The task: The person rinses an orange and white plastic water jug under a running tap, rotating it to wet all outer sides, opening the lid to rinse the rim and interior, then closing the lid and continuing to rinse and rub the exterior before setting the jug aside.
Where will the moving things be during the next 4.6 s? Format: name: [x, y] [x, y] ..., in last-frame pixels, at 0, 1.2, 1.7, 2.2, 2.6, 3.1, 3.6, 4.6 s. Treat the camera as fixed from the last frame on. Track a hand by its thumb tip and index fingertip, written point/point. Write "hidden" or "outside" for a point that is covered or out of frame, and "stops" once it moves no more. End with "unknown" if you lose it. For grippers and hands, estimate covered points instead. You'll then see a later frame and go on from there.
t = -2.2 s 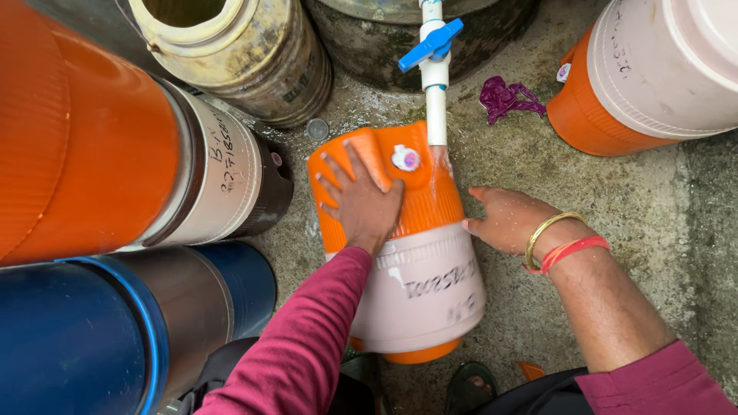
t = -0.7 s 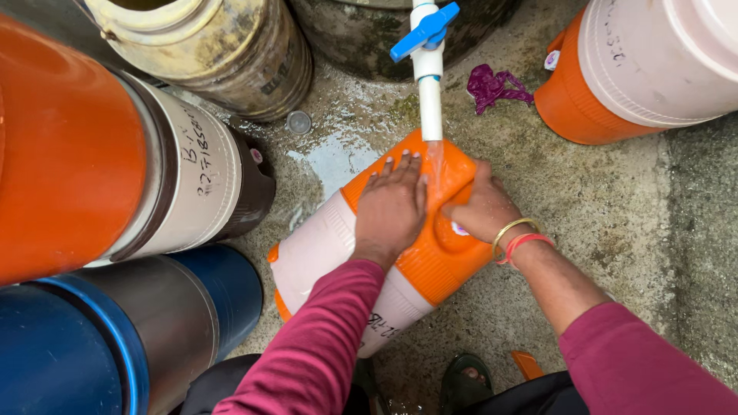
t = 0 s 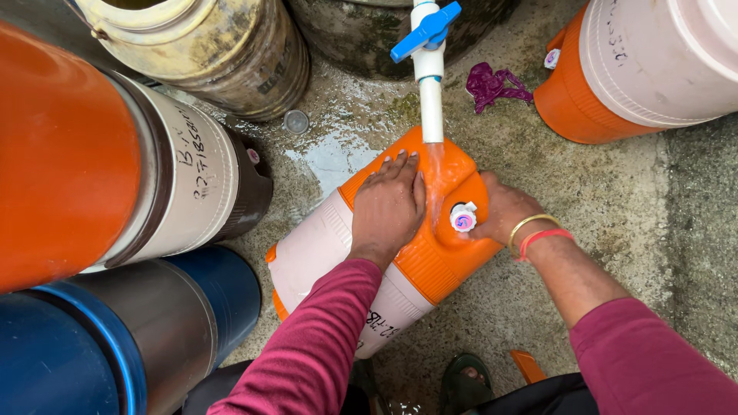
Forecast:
orange and white plastic water jug: [381, 244] [385, 243] [386, 242] [400, 254] [410, 262] [407, 185] [416, 192] [406, 219]
left hand: [418, 178]/[412, 156] [413, 176]/[407, 157] [411, 176]/[405, 156] [467, 228]/[452, 185] [461, 251]/[478, 223] [407, 168]/[375, 138] [380, 145]/[327, 118] [395, 215]/[312, 128]
right hand: [465, 239]/[480, 180] [458, 201]/[456, 197] [470, 222]/[451, 193] [460, 141]/[459, 167] [433, 159]/[468, 183] [490, 95]/[504, 142] [505, 166]/[512, 132] [462, 174]/[472, 179]

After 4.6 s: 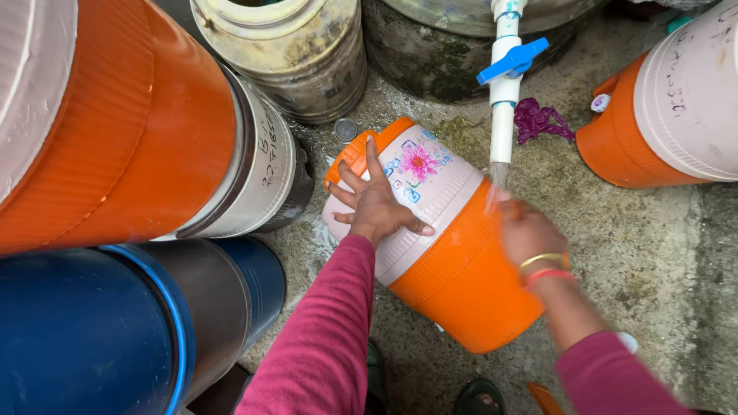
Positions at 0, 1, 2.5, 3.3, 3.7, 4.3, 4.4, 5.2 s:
orange and white plastic water jug: [441, 236] [458, 226] [444, 246] [437, 247] [443, 242] [457, 285] [459, 295] [454, 293]
left hand: [434, 230]/[364, 136] [461, 208]/[390, 125] [407, 204]/[339, 181] [383, 185]/[318, 191] [419, 172]/[360, 155] [481, 219]/[455, 170] [492, 237]/[472, 178] [487, 256]/[438, 193]
right hand: [500, 200]/[507, 207] [559, 228]/[575, 241] [533, 235]/[532, 237] [531, 185]/[512, 202] [545, 247]/[533, 273] [497, 273]/[508, 282] [504, 266]/[519, 271] [506, 187]/[501, 176]

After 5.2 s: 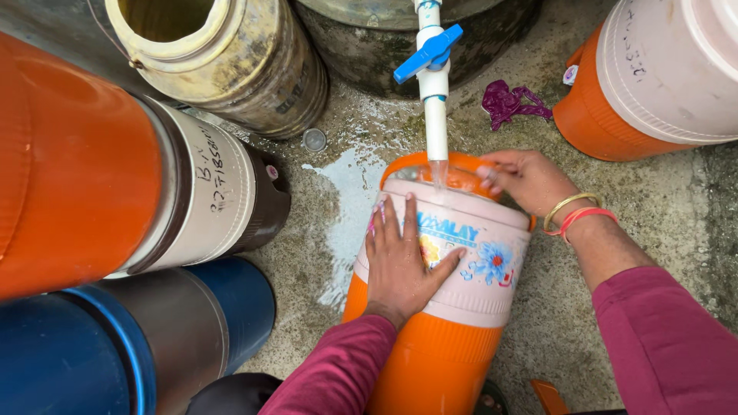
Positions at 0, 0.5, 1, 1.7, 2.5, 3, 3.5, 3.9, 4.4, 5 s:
orange and white plastic water jug: [436, 294] [405, 268] [395, 251] [390, 235] [423, 276] [430, 273] [438, 275] [440, 267] [436, 273] [425, 271]
left hand: [463, 253]/[406, 194] [447, 223]/[441, 185] [447, 232]/[415, 181] [436, 190]/[401, 153] [472, 279]/[381, 209] [508, 268]/[442, 200] [494, 264]/[474, 218] [506, 264]/[469, 202] [506, 289]/[437, 199] [464, 296]/[394, 245]
right hand: [480, 178]/[477, 166] [475, 172]/[474, 164] [439, 182]/[448, 156] [502, 242]/[498, 232] [481, 201]/[475, 187] [498, 193]/[492, 179] [426, 182]/[429, 171] [480, 190]/[470, 170] [549, 219]/[555, 214] [468, 196]/[503, 173]

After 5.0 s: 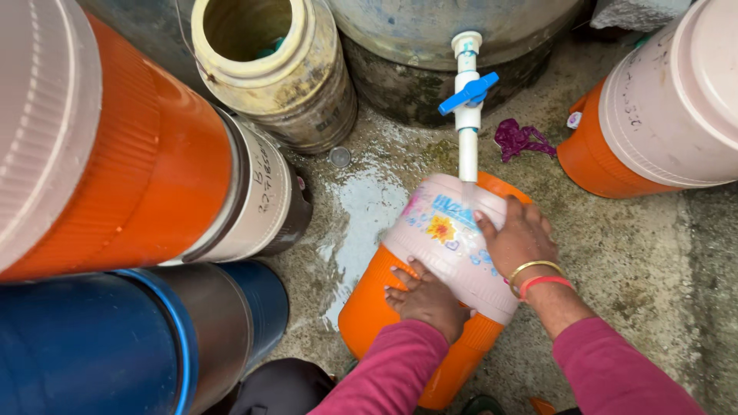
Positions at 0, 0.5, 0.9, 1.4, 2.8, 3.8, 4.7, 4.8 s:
orange and white plastic water jug: [436, 286] [451, 262] [439, 265] [444, 288] [462, 282] stops
left hand: [472, 311]/[408, 260] [460, 248]/[413, 200] [471, 270]/[413, 196] [456, 296]/[439, 246] [427, 210]/[394, 185] [421, 212]/[381, 192] [398, 196]/[385, 190] [400, 197]/[386, 190]
right hand: [480, 219]/[512, 200] [531, 261]/[527, 205] [484, 234]/[502, 230] [469, 238]/[484, 179] [452, 296]/[466, 242] [471, 232]/[439, 217] [471, 225]/[455, 198] [474, 227]/[462, 203]

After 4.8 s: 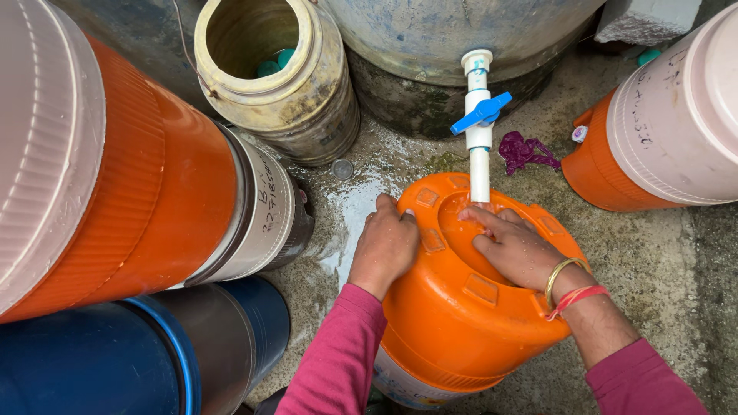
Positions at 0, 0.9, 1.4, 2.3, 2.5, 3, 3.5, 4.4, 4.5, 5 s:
right hand: [481, 242]/[468, 218] [480, 238]/[477, 213] [493, 246]/[476, 241] [490, 239]/[488, 237] [490, 235]/[489, 235] [490, 236]/[489, 236] [492, 240]/[491, 239] [483, 241]/[479, 237] stops

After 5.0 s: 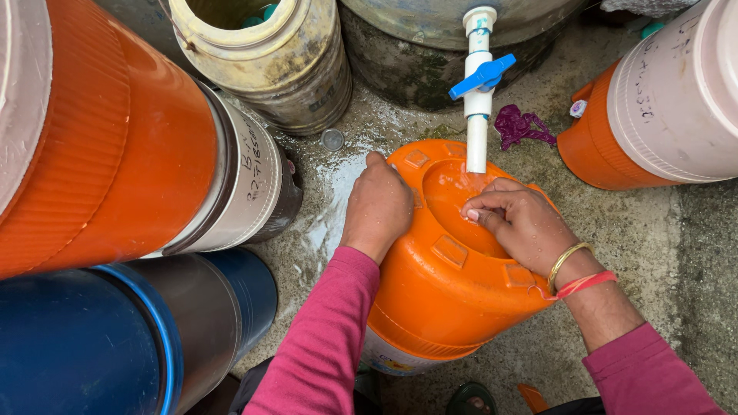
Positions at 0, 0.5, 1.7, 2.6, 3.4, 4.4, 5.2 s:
left hand: [398, 184]/[381, 170] [397, 187]/[380, 169] [400, 189]/[379, 171] [396, 188]/[378, 171] [427, 197]/[438, 186] [425, 198]/[437, 186] [426, 198]/[439, 196]
right hand: [473, 216]/[469, 214] [488, 213]/[479, 210] [484, 210]/[478, 210] [475, 216]/[466, 214] [481, 216]/[474, 210] [481, 226]/[478, 216] [493, 215]/[480, 200]

